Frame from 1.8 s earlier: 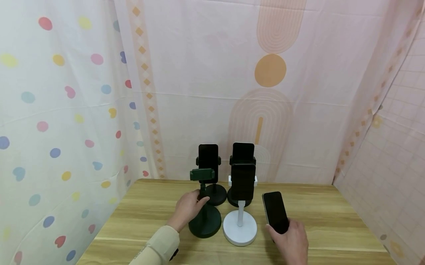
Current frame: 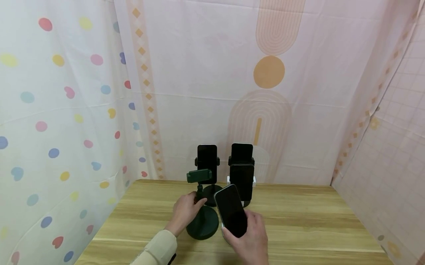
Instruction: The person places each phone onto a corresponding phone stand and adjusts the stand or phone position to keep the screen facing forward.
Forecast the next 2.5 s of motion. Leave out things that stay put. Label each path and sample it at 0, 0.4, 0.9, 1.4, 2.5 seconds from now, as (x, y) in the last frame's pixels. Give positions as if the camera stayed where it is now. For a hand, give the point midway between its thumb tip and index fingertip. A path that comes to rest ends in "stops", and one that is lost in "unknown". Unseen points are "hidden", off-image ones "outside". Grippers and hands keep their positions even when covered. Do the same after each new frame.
black smartphone with silver edge: (231, 211) (219, 208) (213, 205) (206, 200) (201, 182)
left hand: (192, 201) (192, 200) (188, 198) (179, 188) (180, 178)
right hand: (223, 217) (210, 215) (204, 212) (197, 207) (191, 189)

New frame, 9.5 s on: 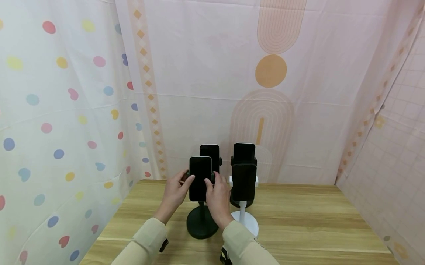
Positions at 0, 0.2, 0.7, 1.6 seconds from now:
left hand: (184, 171) (183, 171) (183, 172) (181, 184)
right hand: (201, 174) (201, 174) (201, 179) (199, 194)

